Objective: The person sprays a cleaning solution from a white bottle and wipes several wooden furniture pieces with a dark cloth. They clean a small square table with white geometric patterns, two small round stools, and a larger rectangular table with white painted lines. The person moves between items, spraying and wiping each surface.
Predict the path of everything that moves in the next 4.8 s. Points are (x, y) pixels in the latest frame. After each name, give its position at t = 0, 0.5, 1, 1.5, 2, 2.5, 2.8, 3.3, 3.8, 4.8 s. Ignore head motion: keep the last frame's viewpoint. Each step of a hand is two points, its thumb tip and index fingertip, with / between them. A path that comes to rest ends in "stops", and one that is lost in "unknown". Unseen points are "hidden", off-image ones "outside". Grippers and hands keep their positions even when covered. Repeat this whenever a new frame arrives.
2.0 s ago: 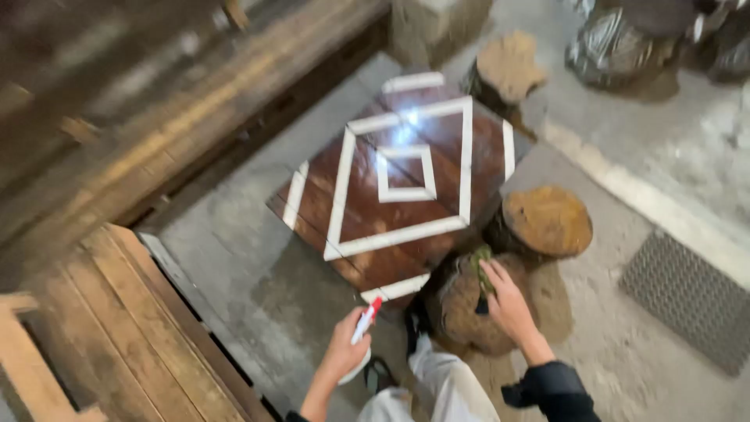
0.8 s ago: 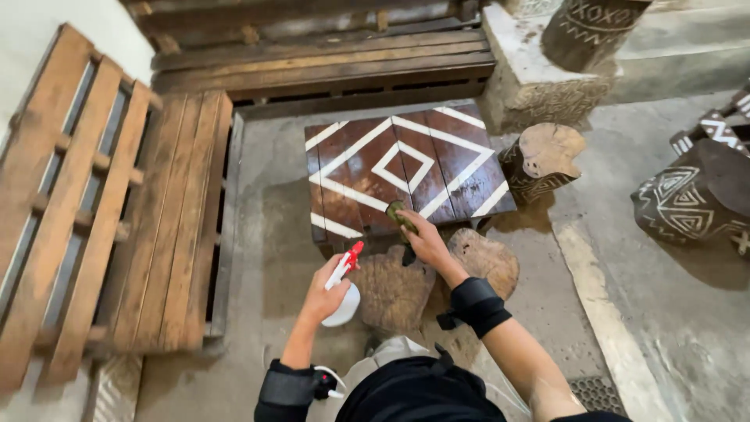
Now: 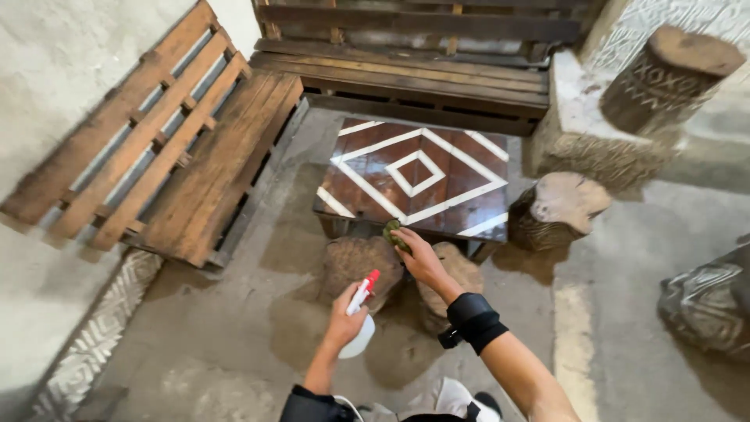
white spray bottle with red nozzle: (359, 314) (505, 289) (523, 252) (531, 182) (514, 149) (493, 143) (492, 140) (490, 138) (489, 141) (484, 139)
dark green cloth: (395, 236) (542, 225) (565, 195) (560, 141) (532, 137) (517, 132) (514, 126) (484, 136) (493, 133) (483, 133)
left hand: (363, 306)/(367, 288) (509, 280)/(507, 260) (529, 245)/(526, 230) (536, 178)/(534, 165) (515, 146)/(514, 140) (497, 138)/(493, 140) (495, 139)/(491, 138) (493, 137)/(489, 135) (492, 141)/(486, 139) (486, 139)/(484, 136)
right hand: (397, 248)/(393, 231) (554, 245)/(542, 224) (571, 209)/(563, 193) (564, 154)/(559, 141) (534, 142)/(532, 135) (519, 136)/(517, 131) (514, 130)/(513, 124) (483, 145)/(479, 136) (496, 140)/(493, 129) (484, 143)/(480, 131)

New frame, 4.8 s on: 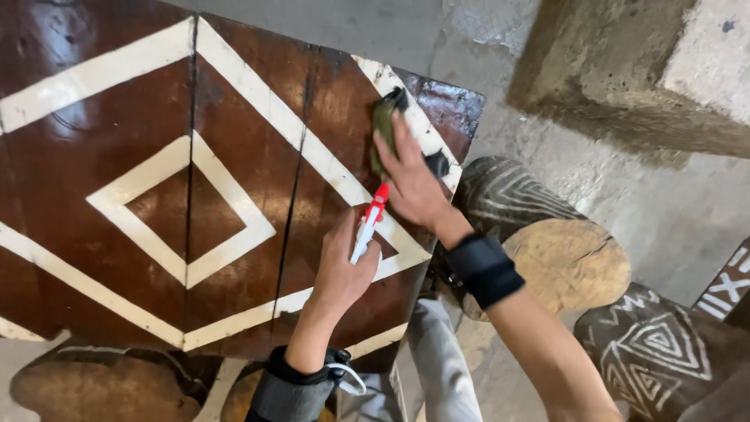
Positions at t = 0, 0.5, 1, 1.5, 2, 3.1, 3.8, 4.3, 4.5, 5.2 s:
white spray bottle with red nozzle: (364, 233) (321, 213) (265, 196) (239, 212) (198, 219) (166, 253) (211, 300) (201, 324) (203, 323) (193, 341)
dark green cloth: (393, 131) (378, 153) (386, 85) (292, 146) (240, 45) (264, 185) (201, 156) (279, 137) (218, 153) (287, 186)
left hand: (372, 239)/(372, 211) (326, 220)/(318, 201) (268, 204)/(265, 183) (243, 221)/(226, 188) (198, 226)/(201, 193) (177, 258)/(164, 226) (218, 305)/(204, 284) (210, 327)/(194, 299) (210, 327)/(199, 308) (199, 345)/(192, 333)
right hand: (387, 170)/(384, 124) (362, 205)/(371, 159) (368, 112)/(382, 72) (299, 183)/(280, 144) (245, 84)/(228, 33) (286, 221)/(249, 194) (222, 195)/(182, 162) (292, 173)/(275, 133) (235, 183)/(200, 153) (303, 221)/(279, 190)

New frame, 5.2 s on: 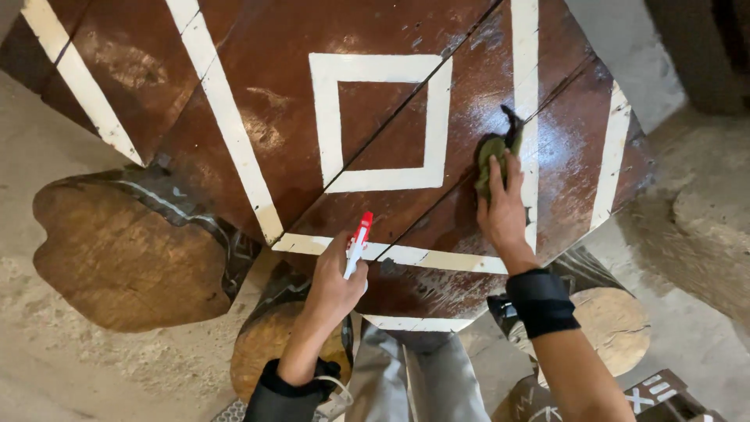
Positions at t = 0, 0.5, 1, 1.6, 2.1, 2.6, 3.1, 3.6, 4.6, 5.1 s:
white spray bottle with red nozzle: (354, 252) (339, 282) (336, 322) (299, 352) (284, 366) (318, 381) (353, 382) (373, 409) (370, 420) (391, 413)
dark green cloth: (496, 158) (349, 209) (436, 165) (386, 251) (300, 277) (458, 266) (476, 262) (382, 325) (445, 313) (442, 339)
left hand: (358, 259)/(356, 244) (344, 290)/(338, 262) (342, 329)/(336, 310) (305, 358)/(296, 333) (290, 370)/(278, 344) (327, 387)/(325, 366) (362, 386)/(357, 361) (381, 410)/(372, 389) outside/(375, 403) (400, 413)/(397, 404)
right hand: (481, 194)/(491, 157) (364, 243)/(345, 220) (434, 197)/(430, 164) (398, 265)/(374, 244) (315, 305)/(286, 289) (458, 298)/(452, 268) (466, 286)/(471, 257) (398, 350)/(373, 340) (453, 330)/(434, 315) (454, 354)/(434, 343)

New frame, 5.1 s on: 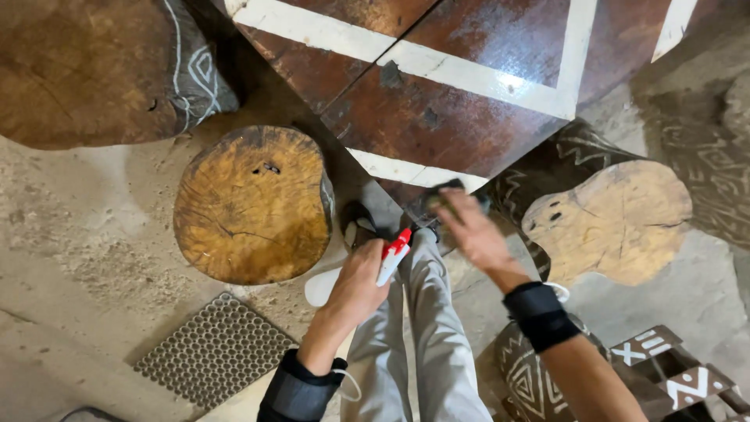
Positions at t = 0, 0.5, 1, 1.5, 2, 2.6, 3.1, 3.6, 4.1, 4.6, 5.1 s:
white spray bottle with red nozzle: (375, 266) (382, 252) (433, 210) (510, 165) (572, 125) (589, 92) (621, 48) (648, 18) (634, 10) (557, 39) (504, 68)
dark green cloth: (445, 200) (412, 188) (541, 110) (546, 117) (715, 66) outside outside (627, 28) outside outside (485, 24)
left hand: (386, 267)/(384, 256) (392, 257)/(386, 230) (443, 220)/(448, 182) (517, 175)/(517, 151) (580, 135)/(580, 107) (595, 103)/(599, 60) (626, 64)/(627, 18) (648, 37)/outside (646, 23)/outside (565, 49)/(559, 16) (511, 78)/(515, 37)
right hand: (457, 224)/(435, 201) (417, 215)/(403, 186) (526, 144)/(537, 101) (553, 146)/(543, 116) (704, 75)/(730, 50) (614, 29)/outside (697, 26)/outside (621, 68)/(621, 23) outside outside (472, 75)/(461, 26)

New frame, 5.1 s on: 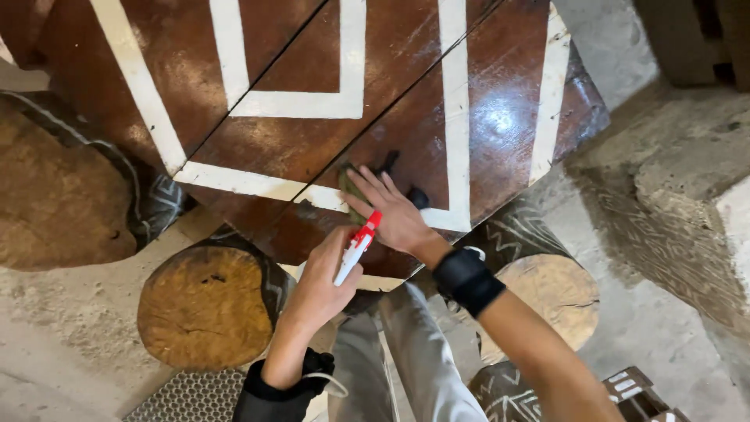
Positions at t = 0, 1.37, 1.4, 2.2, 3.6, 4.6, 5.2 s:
white spray bottle with red nozzle: (350, 256) (241, 355) (238, 360) outside outside outside (558, 411)
dark green cloth: (364, 188) (282, 225) (280, 230) outside outside outside (613, 350)
left hand: (357, 262)/(359, 232) (250, 357)/(246, 333) (246, 361)/(243, 337) outside outside outside (563, 407)/(557, 402)
right hand: (359, 224)/(343, 193) (292, 252)/(266, 226) (286, 262)/(259, 236) outside outside outside (613, 356)/(608, 336)

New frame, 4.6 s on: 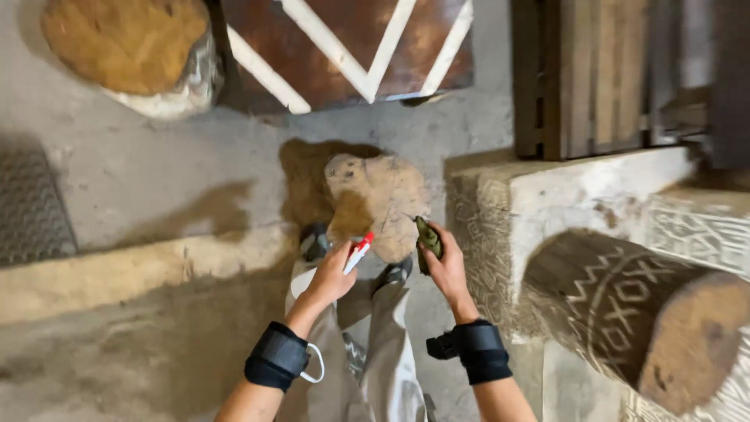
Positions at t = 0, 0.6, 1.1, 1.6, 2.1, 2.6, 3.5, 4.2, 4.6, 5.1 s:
white spray bottle with red nozzle: (348, 263) (366, 254) (347, 250) (352, 252) (350, 247) (333, 237) (304, 227) (310, 240) (322, 270) (329, 281)
dark green cloth: (428, 240) (420, 219) (391, 182) (403, 204) (373, 238) (404, 207) (358, 190) (375, 218) (394, 200) (328, 241)
left hand: (352, 266)/(355, 248) (371, 253)/(369, 246) (352, 252)/(352, 237) (356, 256)/(355, 240) (353, 251)/(353, 233) (336, 238)/(336, 226) (309, 231)/(309, 216) (317, 243)/(315, 226) (327, 270)/(325, 258) (335, 282)/(328, 268)
right hand: (424, 246)/(430, 224) (419, 223)/(422, 206) (385, 198)/(385, 177) (398, 229)/(391, 203) (378, 260)/(360, 241) (407, 230)/(400, 203) (366, 209)/(354, 183) (382, 235)/(367, 215) (401, 219)/(390, 195) (331, 261)/(316, 245)

